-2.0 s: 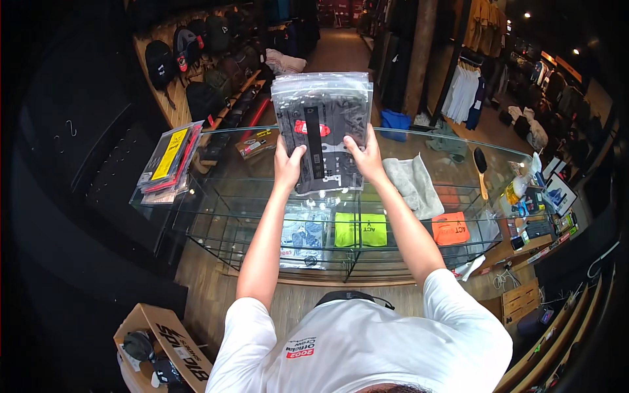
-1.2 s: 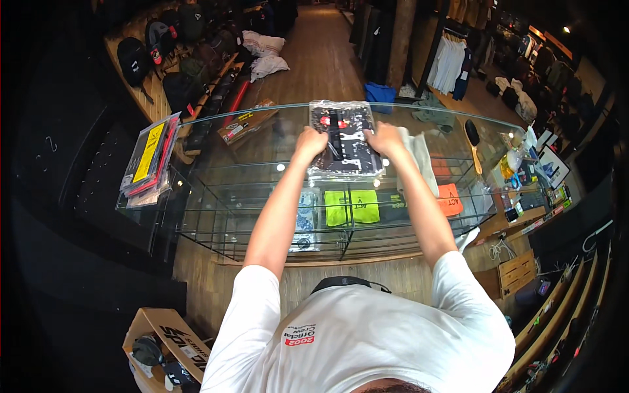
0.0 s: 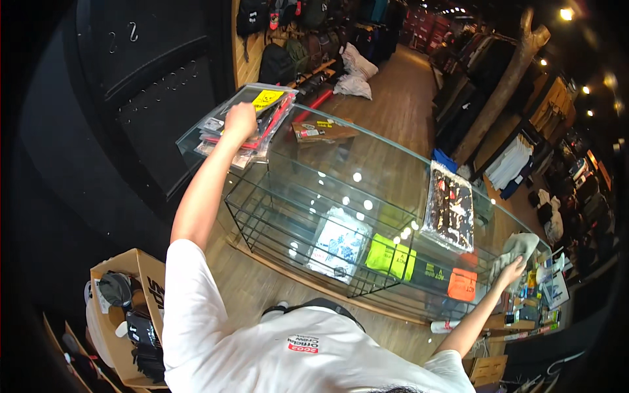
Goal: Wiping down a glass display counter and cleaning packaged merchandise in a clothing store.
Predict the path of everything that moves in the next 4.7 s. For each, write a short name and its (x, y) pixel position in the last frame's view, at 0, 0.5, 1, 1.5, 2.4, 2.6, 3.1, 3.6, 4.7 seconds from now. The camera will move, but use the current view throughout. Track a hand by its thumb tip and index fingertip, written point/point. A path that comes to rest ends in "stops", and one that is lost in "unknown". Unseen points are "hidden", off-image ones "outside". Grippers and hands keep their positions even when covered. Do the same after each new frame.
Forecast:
gray cleaning cloth: (515, 253) (470, 192) (273, 165) (348, 145) (294, 125) (262, 145) (262, 149) (266, 153) (396, 161)
bagged dark shirt with yellow skull label: (254, 108) (323, 166) (326, 164) (319, 169) (318, 169) (318, 164) (326, 161) (325, 163) (336, 156)
left hand: (253, 114)/(250, 114) (345, 207)/(355, 201) (302, 211)/(301, 202) (302, 208)/(302, 200) (305, 210)/(304, 202) (301, 212)/(299, 203) (301, 211)/(295, 203) (297, 212)/(294, 204) (324, 158)/(325, 157)
right hand: (522, 258)/(525, 259) (482, 212)/(501, 205) (304, 202)/(304, 178) (376, 165)/(377, 154) (326, 153)/(319, 143) (304, 178)/(292, 167) (301, 181)/(293, 165) (301, 190)/(295, 176) (434, 169)/(435, 163)

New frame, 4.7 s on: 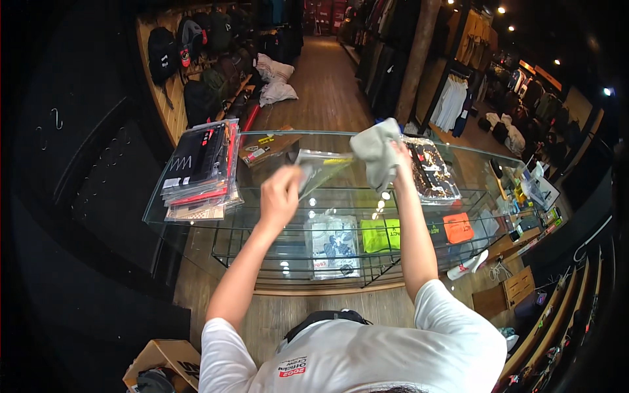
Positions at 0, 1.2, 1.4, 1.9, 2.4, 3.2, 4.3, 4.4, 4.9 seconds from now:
gray cleaning cloth: (377, 150) (358, 139) (318, 169) (337, 172) (327, 153) (306, 164) (279, 239) (297, 303) outside
bagged dark shirt with yellow skull label: (322, 167) (328, 175) (348, 167) (337, 175) (337, 175) (343, 172) (339, 235) (356, 279) outside
left hand: (305, 173)/(306, 171) (308, 194)/(293, 176) (318, 203)/(297, 183) (313, 207)/(291, 179) (307, 211)/(282, 180) (305, 194)/(288, 182) (299, 252)/(301, 240) (297, 304)/(302, 284) outside
right hand: (401, 142)/(399, 136) (352, 156)/(363, 148) (326, 185)/(332, 174) (345, 165)/(348, 152) (331, 170)/(327, 161) (317, 176)/(312, 167) (302, 238)/(289, 229) (316, 301)/(301, 299) outside

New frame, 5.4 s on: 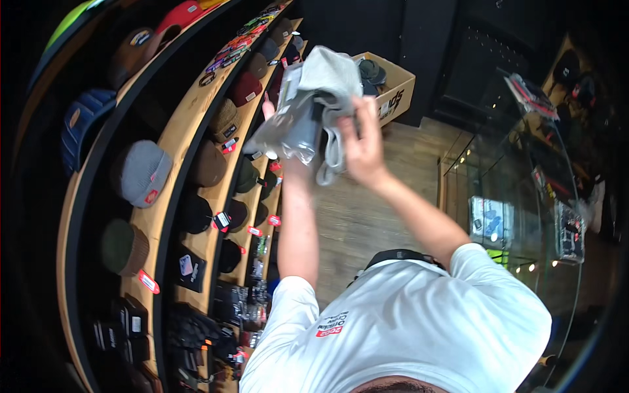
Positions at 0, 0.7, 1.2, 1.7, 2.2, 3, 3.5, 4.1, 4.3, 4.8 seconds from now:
gray cleaning cloth: (332, 88) (449, 131) (461, 168) (504, 160) (489, 132) (551, 283) (554, 315) (561, 306) stops
bagged dark shirt with yellow skull label: (293, 120) (441, 195) (456, 178) (471, 167) (455, 126) (545, 169) (567, 174) (577, 208) (581, 224) (576, 235)
left hand: (285, 110)/(307, 95) (420, 147)/(435, 144) (442, 160)/(451, 159) (474, 158)/(479, 158) (447, 117)/(458, 116) (542, 174)/(547, 175) (570, 184)/(573, 182) (585, 232)/(587, 228) (599, 247)/(608, 247) (565, 214)/(564, 216)
right hand: (348, 115)/(351, 92) (447, 147)/(446, 132) (467, 181)/(467, 167) (500, 174)/(503, 161) (488, 148)/(492, 137) (545, 281)/(552, 281) (547, 320)/(552, 318) (558, 237)/(568, 244) (565, 253)/(574, 264) (560, 277)/(564, 279)

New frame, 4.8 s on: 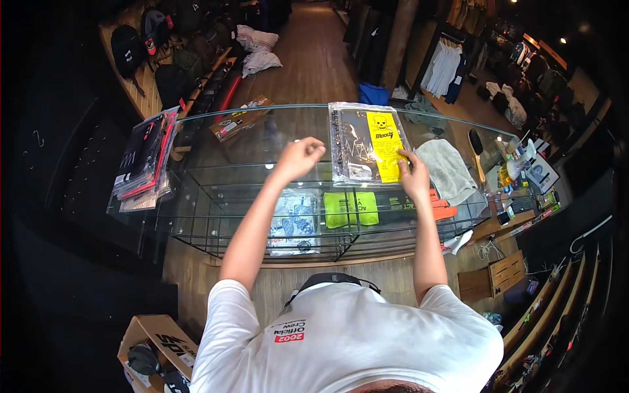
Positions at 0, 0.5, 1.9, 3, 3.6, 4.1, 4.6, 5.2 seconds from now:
gray cleaning cloth: (445, 171) (445, 171) (442, 175) (241, 173) (256, 163) (285, 137) (260, 133) (283, 115)
bagged black shirt with white zigzag and red tag: (143, 152) (143, 152) (252, 162) (258, 172) (245, 176) (239, 175) (246, 173) (245, 170)
left hand: (324, 150)/(321, 147) (289, 156)/(286, 146) (223, 189)/(229, 185) (223, 216)/(218, 207) (227, 223)/(224, 208) (227, 218)/(225, 207) (236, 207)/(212, 165) (239, 204)/(209, 165)
right hand: (401, 161)/(402, 152) (411, 159)/(419, 144) (454, 176)/(446, 168) (237, 205)/(226, 179) (258, 160)/(257, 147) (269, 158)/(267, 146) (255, 151)/(252, 131) (275, 129)/(272, 114)

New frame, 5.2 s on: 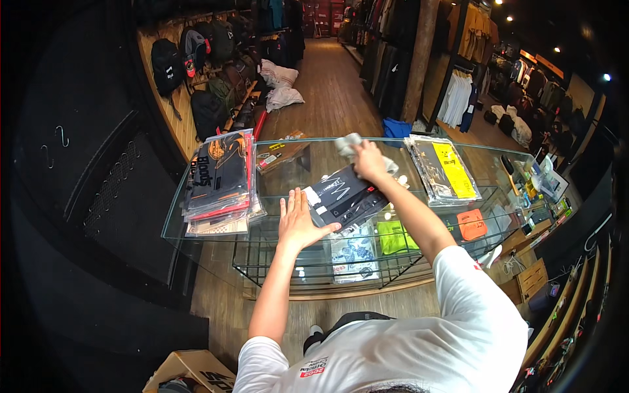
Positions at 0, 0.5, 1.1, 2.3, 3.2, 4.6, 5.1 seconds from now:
gray cleaning cloth: (354, 148) (343, 179) (333, 171) (366, 147) (372, 145) (299, 179) (321, 177)
bagged black shirt with white zigzag and red tag: (346, 196) (348, 191) (337, 196) (343, 197) (352, 193) (330, 194) (335, 189)
left hand: (339, 229)/(299, 191) (337, 225)/(299, 195) (320, 231)/(313, 221) (335, 243)/(332, 220) (319, 207)/(320, 203) (304, 211)/(299, 199) (306, 207)/(301, 192)
right hand: (355, 161)/(351, 147) (353, 195)/(347, 180) (344, 187)/(340, 168) (364, 153)/(365, 145) (371, 141)/(374, 135) (311, 187)/(306, 175) (330, 196)/(327, 183)

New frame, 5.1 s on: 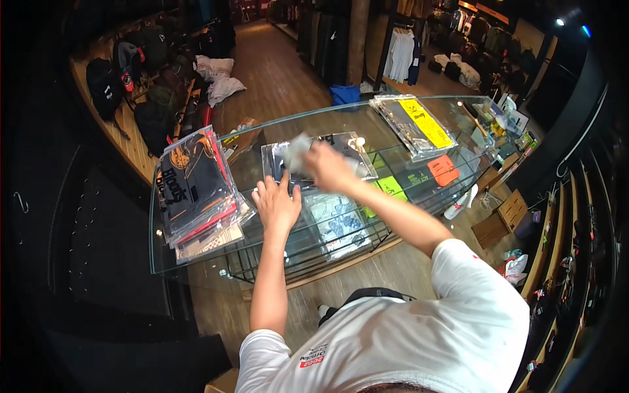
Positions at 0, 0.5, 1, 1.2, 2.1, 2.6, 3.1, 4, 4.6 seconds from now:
gray cleaning cloth: (300, 154) (361, 124) (330, 149) (343, 148) (343, 148) (343, 148) (329, 141) (440, 132) (331, 157)
bagged black shirt with white zigzag and red tag: (318, 163) (318, 169) (398, 228) (454, 238) (443, 120) (440, 125) (438, 135) stops
bagged black shirt with orange graphic: (192, 182) (192, 182) (192, 182) (192, 182) (192, 182) (192, 182) (190, 173) (335, 167) (323, 184)
left hand: (294, 189)/(283, 175) (308, 208)/(301, 191) (302, 257)/(309, 253) (365, 214)/(375, 199) (398, 130)/(371, 125) (380, 122)/(355, 104) (221, 170)/(208, 176) (325, 199)/(333, 191) (322, 210)/(287, 184)
right hand: (314, 172)/(306, 159) (365, 131)/(363, 122) (339, 152)/(330, 144) (413, 177)/(385, 161) (413, 123)/(415, 109) (425, 117)/(427, 100) (335, 150)/(336, 129) (450, 109)/(447, 102) (345, 185)/(328, 165)

